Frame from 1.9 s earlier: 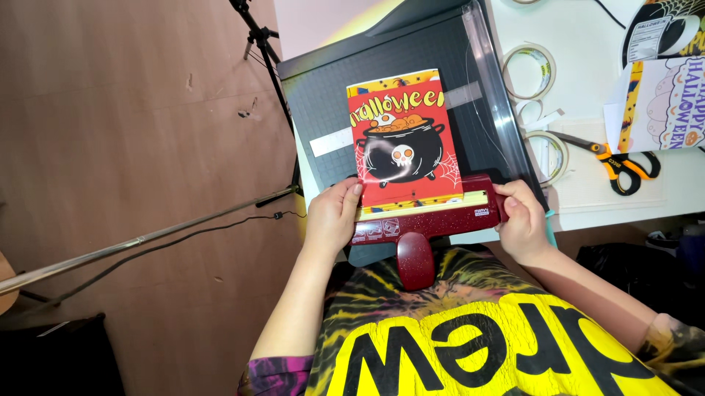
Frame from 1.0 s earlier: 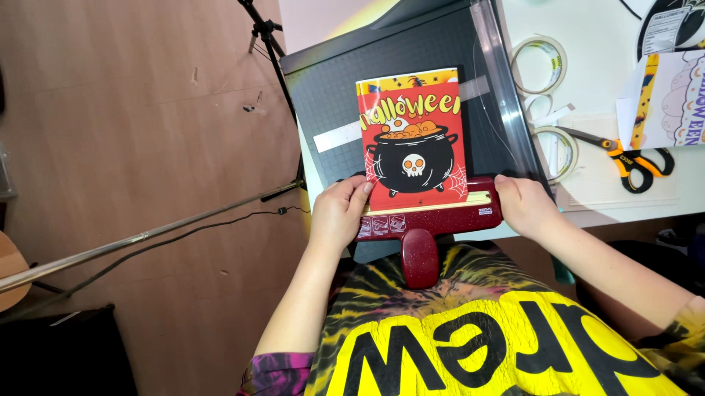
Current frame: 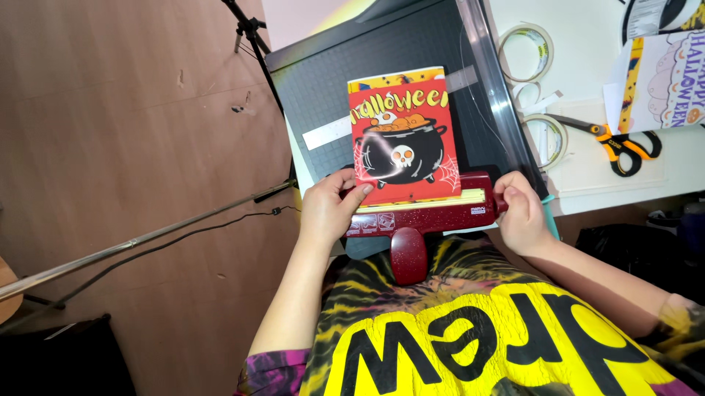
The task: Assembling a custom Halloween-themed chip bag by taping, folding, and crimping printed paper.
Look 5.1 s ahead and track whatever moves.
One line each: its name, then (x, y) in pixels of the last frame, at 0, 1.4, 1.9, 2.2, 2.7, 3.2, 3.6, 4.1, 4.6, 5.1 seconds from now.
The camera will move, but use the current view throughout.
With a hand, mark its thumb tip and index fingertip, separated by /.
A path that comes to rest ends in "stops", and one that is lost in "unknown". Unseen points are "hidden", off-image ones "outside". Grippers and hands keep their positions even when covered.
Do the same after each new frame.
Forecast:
red Halloween cauldron chip bag: (404, 139) (378, 133) (409, 94) (397, 105) (408, 104) (415, 112) (416, 112) (414, 127) (410, 116) (415, 125)
dark red paper crimper: (418, 210) (399, 182) stops
left hand: (375, 188)/(363, 176) (342, 135)/(348, 128) (295, 129)/(271, 64) (372, 169)/(361, 140) (359, 168)/(350, 163) (351, 175)/(350, 162) (353, 177)/(353, 169) (367, 178)/(362, 167) (365, 178)/(364, 165) (369, 173)/(366, 164)
right hand: (508, 191)/(495, 198) (478, 145)/(500, 95) (464, 132)/(453, 106) (436, 144)/(433, 123) (437, 155)/(436, 127) (439, 162)/(438, 138) (441, 165)/(437, 142) (437, 159)/(435, 143) (443, 164)/(444, 152) (442, 167)/(445, 159)

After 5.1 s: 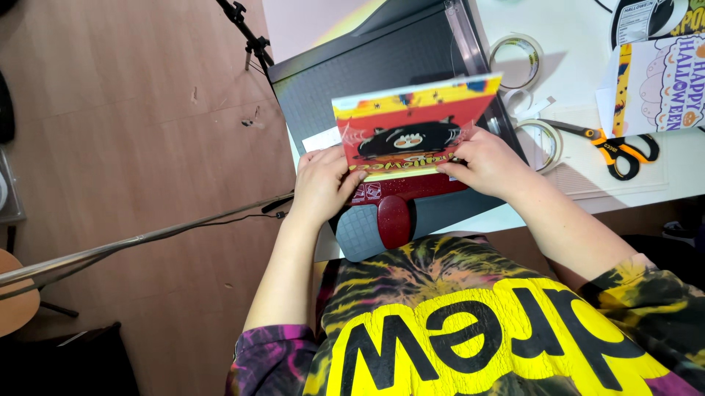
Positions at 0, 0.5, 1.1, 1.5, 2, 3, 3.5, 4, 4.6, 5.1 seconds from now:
red Halloween cauldron chip bag: (410, 131) (412, 130) (403, 111) (408, 112) (401, 121) (389, 127) (401, 136) (401, 128) (400, 128) (403, 134)
dark red paper crimper: (397, 184) (400, 186) (402, 188) (405, 191) (402, 200) (398, 202) (402, 199) (400, 205) (400, 208) (403, 201)
left hand: (366, 176)/(364, 168) (367, 176)/(365, 169) (362, 170)/(355, 160) (349, 159)/(347, 140) (341, 163)/(340, 148) (335, 162)/(346, 167) (349, 162)/(348, 172) (342, 158)/(345, 173) (339, 159)/(344, 176) (344, 156)/(347, 173)
right hand: (438, 171)/(440, 163) (481, 170)/(476, 161) (482, 161)/(470, 170) (474, 161)/(459, 179) (476, 193)/(474, 180) (477, 230)/(481, 201) (485, 183)/(475, 187) (494, 201)/(482, 184) (482, 231)/(477, 189) (489, 179)/(482, 187)

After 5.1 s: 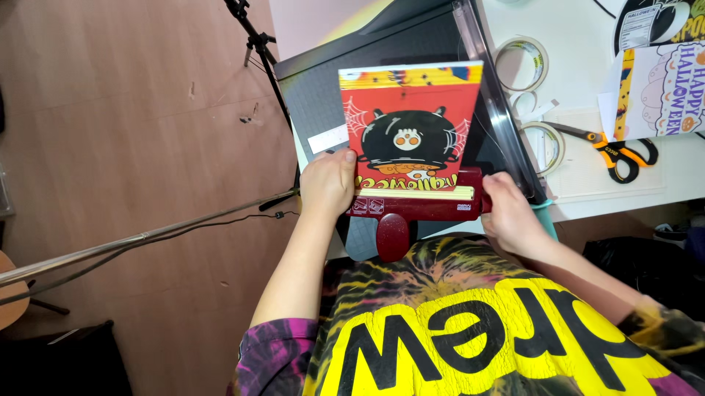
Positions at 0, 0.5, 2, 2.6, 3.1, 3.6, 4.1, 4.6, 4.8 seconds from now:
red Halloween cauldron chip bag: (409, 132) (412, 123) (422, 137) (412, 142) (409, 133) (414, 100) (442, 173) (437, 164) (427, 161)
dark red paper crimper: (408, 199) (408, 199) (408, 208) (405, 204) (403, 205) (409, 182) (407, 185) stops
left hand: (349, 153)/(350, 170) (351, 151)/(352, 171) (360, 160)/(356, 174) (372, 164)/(362, 171) (370, 161)/(371, 163) (365, 160)/(358, 128) (378, 183)/(375, 150) (380, 171)/(359, 133) (366, 161)/(345, 128)
right hand: (492, 179)/(485, 187) (491, 182)/(480, 192) (483, 194)/(483, 212) (488, 201)/(483, 188) (472, 230)/(477, 207) (484, 162)/(493, 146) (527, 156)/(538, 120) (508, 170)/(512, 156) (495, 174)/(499, 162)

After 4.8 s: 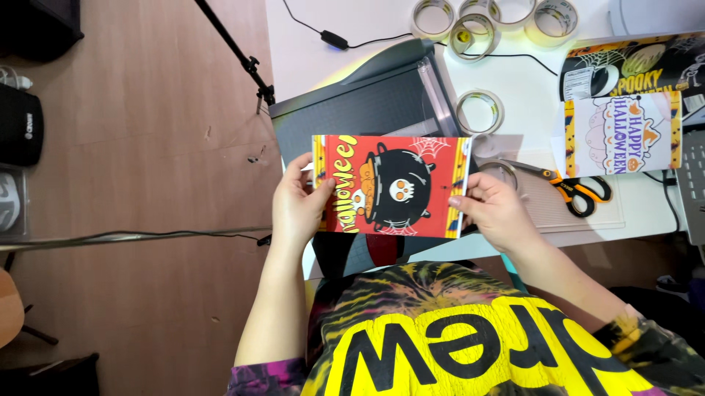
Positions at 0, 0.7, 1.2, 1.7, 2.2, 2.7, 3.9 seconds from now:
red Halloween cauldron chip bag: (389, 185) (358, 164) (339, 167) (349, 172) (379, 186) (397, 204) (583, 99)
left hand: (334, 181)/(318, 155) (400, 201)/(392, 178) (380, 205)/(376, 181) (391, 210)/(385, 184) (417, 213)/(414, 199) (428, 232)/(423, 210) (621, 143)/(602, 121)
right hand: (449, 198)/(454, 189) (444, 184)/(437, 178) (495, 196)/(505, 181) (471, 200)/(473, 183) (496, 232)/(490, 216) (515, 264)/(512, 251) (700, 140)/(702, 128)

